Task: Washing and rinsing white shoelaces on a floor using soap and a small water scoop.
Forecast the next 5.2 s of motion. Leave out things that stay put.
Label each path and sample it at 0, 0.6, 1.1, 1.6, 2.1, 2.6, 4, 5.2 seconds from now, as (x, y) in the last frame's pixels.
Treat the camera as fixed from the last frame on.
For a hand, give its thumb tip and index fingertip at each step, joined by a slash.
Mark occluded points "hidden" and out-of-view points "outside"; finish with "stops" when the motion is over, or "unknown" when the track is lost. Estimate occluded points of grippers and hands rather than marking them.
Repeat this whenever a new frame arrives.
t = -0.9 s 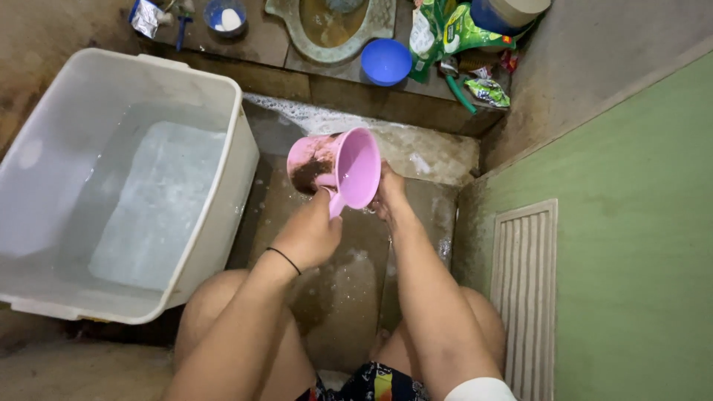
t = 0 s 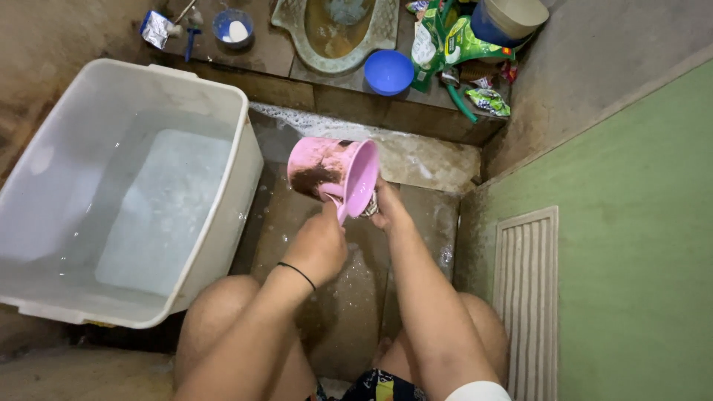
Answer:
pink plastic water scoop: (333, 174) (346, 171) (349, 169) (359, 166) (368, 162) (354, 159) (392, 170) (212, 101)
bundle of white shoelaces: (371, 205) hidden hidden hidden hidden (383, 190) hidden (381, 193)
left hand: (341, 230)/(336, 221) (346, 242)/(348, 231) (347, 247)/(350, 232) (351, 249)/(353, 233) (352, 241)/(354, 229) (347, 235)/(345, 223) (350, 238)/(362, 227) (231, 172)/(221, 161)
right hand: (374, 174)/(357, 177) (369, 184)/(364, 184) (376, 179)/(366, 183) (372, 165)/(364, 176) (379, 174)/(371, 178) (374, 181)/(370, 180) (390, 162)/(380, 186) (383, 164)/(370, 176)

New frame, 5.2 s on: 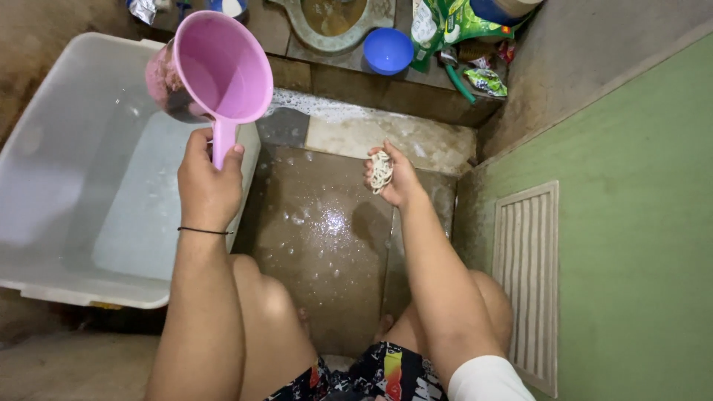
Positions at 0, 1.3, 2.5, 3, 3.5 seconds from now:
pink plastic water scoop: (212, 71) (158, 179) (132, 169) stops
bundle of white shoelaces: (381, 172) (377, 167) (309, 161) (326, 141) (410, 145)
left hand: (233, 147)/(222, 136) (156, 184)/(142, 180) (293, 130)/(322, 135) (297, 115)/(328, 113) (343, 30)/(379, 42)
right hand: (384, 142)/(370, 154) (387, 142)/(367, 139) (395, 154)/(374, 146) (380, 145)/(370, 156) (470, 100)/(399, 107)

